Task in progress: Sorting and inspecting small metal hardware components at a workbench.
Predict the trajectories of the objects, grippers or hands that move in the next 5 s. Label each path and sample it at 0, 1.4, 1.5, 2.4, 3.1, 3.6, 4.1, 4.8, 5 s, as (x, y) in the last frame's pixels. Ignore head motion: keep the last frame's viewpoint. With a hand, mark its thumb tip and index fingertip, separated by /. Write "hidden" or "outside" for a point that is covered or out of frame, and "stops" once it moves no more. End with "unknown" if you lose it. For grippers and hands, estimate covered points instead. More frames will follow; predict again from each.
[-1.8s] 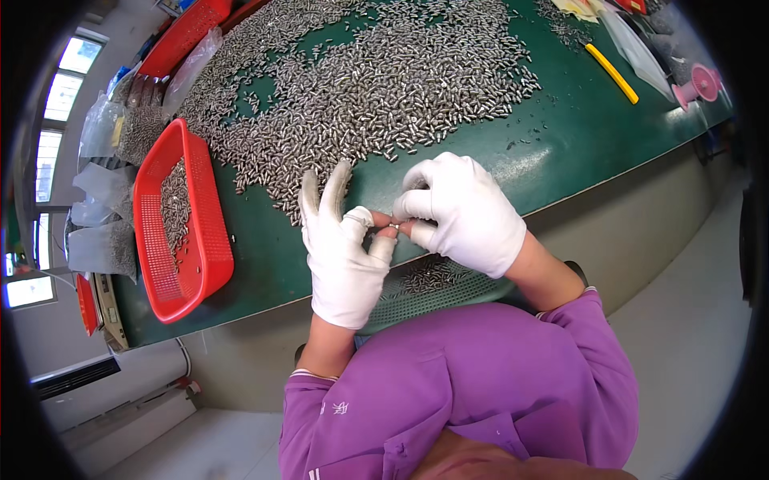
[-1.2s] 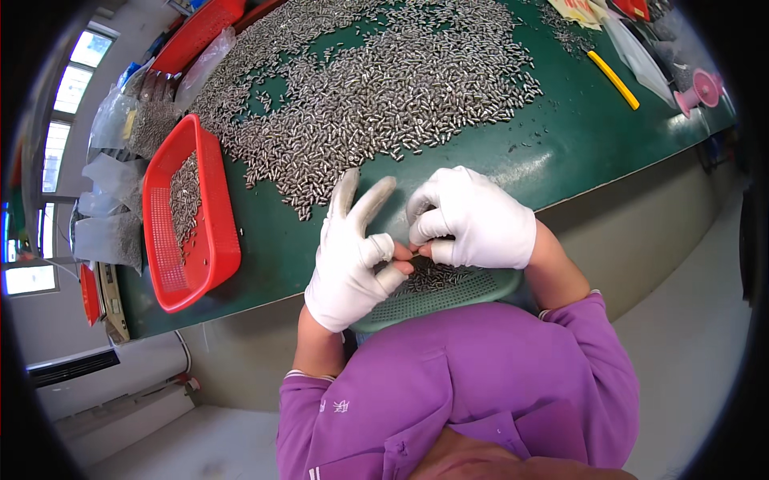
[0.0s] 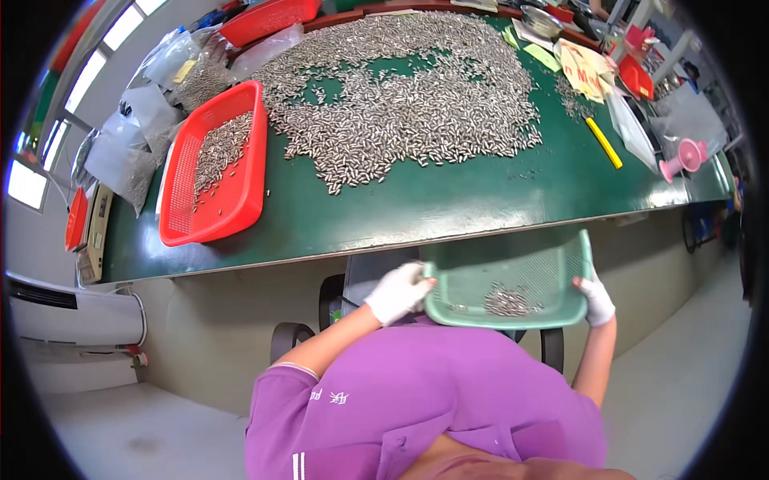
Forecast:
green plastic mesh basket: (507, 278) (228, 56) (199, 71) (645, 81) (616, 306) (479, 269) (428, 269) (422, 240) (422, 240)
small batch of metal pins: (508, 301) (216, 108) (194, 116) hidden hidden hidden hidden hidden hidden
left hand: (434, 278)/(430, 278) (367, 257)/(368, 251) (359, 258)/(360, 251) (347, 257)/(351, 253) (353, 241)/(360, 247) (396, 257)/(385, 256) (350, 253)/(347, 236) (332, 315)/(335, 306) (336, 213)/(337, 205)
right hand: (573, 280)/(574, 250) outside (198, 30)/outside (692, 149)/(682, 128) (660, 332)/(654, 319) (545, 256)/(540, 241) (481, 244)/(489, 242) (530, 282)/(516, 272) (480, 183)/(478, 170)

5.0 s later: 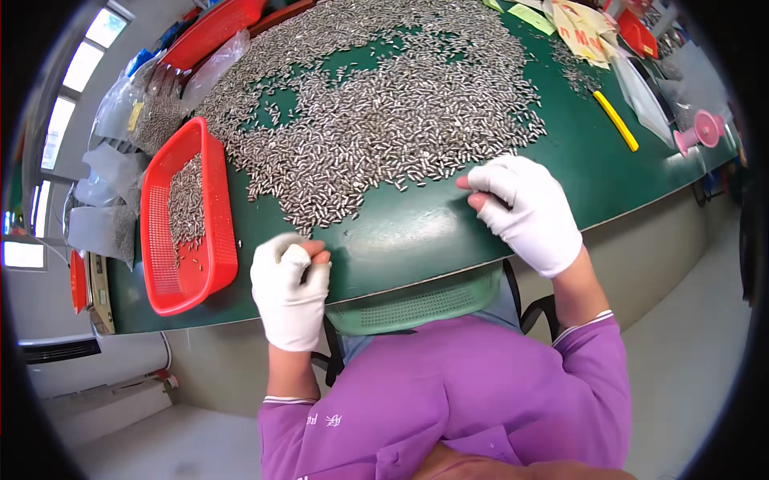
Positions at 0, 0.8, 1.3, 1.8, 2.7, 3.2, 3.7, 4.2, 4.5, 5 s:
left hand: (313, 256)/(311, 251) (336, 241)/(336, 230) (335, 244)/(327, 231) (347, 240)/(340, 226) (390, 227)/(372, 183) (403, 227)/(380, 168) (396, 243)/(386, 221) (398, 237)/(395, 228) (394, 244)/(390, 232) (397, 245)/(390, 233)
right hand: (473, 202)/(468, 186) (417, 253)/(401, 231) (426, 236)/(420, 224) (398, 294)/(384, 226) (514, 161)/(510, 132) (411, 206)/(408, 183) (441, 224)/(438, 213) (432, 231)/(427, 225) (430, 233)/(427, 226) (424, 238)/(423, 223)

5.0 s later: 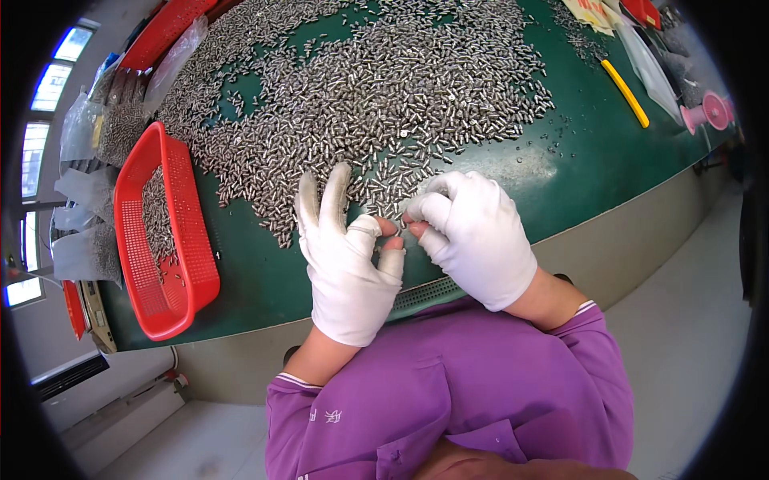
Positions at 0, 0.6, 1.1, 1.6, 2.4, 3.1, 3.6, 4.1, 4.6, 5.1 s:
small metal pin: (399, 233) (399, 236) (420, 281) hidden hidden hidden hidden hidden hidden hidden
small metal pin: (406, 224) (405, 235) (427, 281) hidden hidden hidden hidden hidden hidden hidden
left hand: (390, 238)/(381, 227) (385, 238)/(377, 228) (400, 283)/(393, 274) (379, 222)/(371, 215) (382, 232)/(374, 224) (373, 249)/(363, 240) (370, 227)/(362, 220) (383, 234)/(372, 229) (385, 231)/(374, 221) (386, 237)/(378, 232)
right hand: (419, 230)/(417, 214) (413, 235)/(419, 227) (438, 280)/(435, 270) (404, 222)/(413, 209) (409, 224)/(414, 219) (412, 246)/(403, 232) (406, 220)/(411, 212) (406, 232)/(417, 223) (407, 225)/(413, 217) (412, 232)/(415, 225)

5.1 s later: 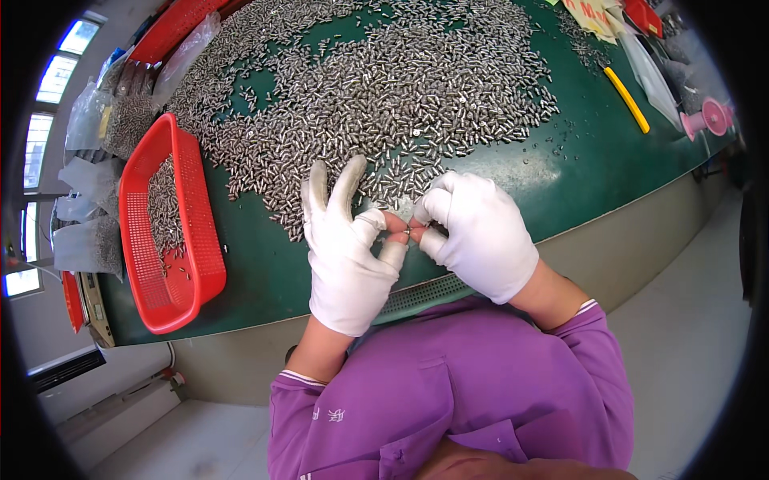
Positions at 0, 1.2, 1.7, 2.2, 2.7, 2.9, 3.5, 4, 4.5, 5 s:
left hand: (395, 235)/(388, 229) (375, 233)/(370, 226) (384, 231)/(380, 223) (388, 234)/(383, 229) (395, 251)/(389, 246) (408, 297)/(400, 286) (381, 221)/(376, 213) (386, 234)/(378, 229) (395, 240)/(386, 236) (397, 240)/(387, 237)
right hand: (421, 230)/(424, 223) (439, 203)/(442, 190) (426, 229)/(431, 221) (427, 231)/(430, 229) (424, 249)/(430, 241) (440, 278)/(440, 269) (424, 217)/(427, 208) (418, 235)/(422, 225) stops

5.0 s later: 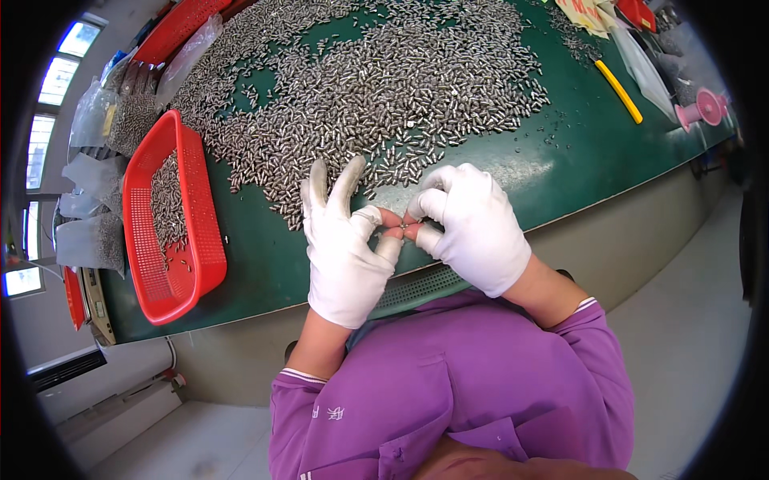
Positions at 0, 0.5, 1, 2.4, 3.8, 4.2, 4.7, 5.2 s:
left hand: (394, 230)/(384, 226) (385, 231)/(384, 225) (402, 227)/(390, 228) (394, 224)/(388, 224) (340, 225)/(341, 217) (377, 234)/(357, 218) (359, 214)/(363, 210) (338, 233)/(337, 226)
right hand: (413, 228)/(419, 218) (439, 267)/(443, 254) (419, 230)/(427, 223) (433, 217)/(427, 205) (428, 237)/(424, 230) (416, 229)/(403, 210) (421, 209)/(409, 188) (430, 212)/(420, 202)

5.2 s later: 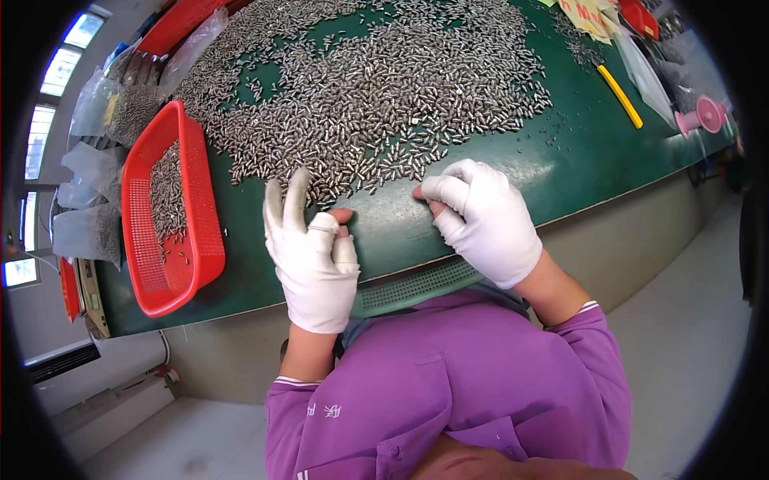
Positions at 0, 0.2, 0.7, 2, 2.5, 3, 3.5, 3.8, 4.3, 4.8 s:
left hand: (339, 229)/(339, 221) (323, 225)/(320, 217) (337, 229)/(336, 207) (263, 233)/(246, 214) (335, 210)/(317, 215) (365, 198)/(359, 192) (386, 214)/(380, 204) stops
right hand: (432, 209)/(422, 199) (422, 230)/(411, 208) (405, 251)/(398, 198) (439, 183)/(449, 175) (567, 106)/(560, 84) (422, 186)/(427, 178) (413, 213)/(414, 205) (415, 210)/(421, 200) (412, 213)/(421, 206) (414, 215)/(424, 211)

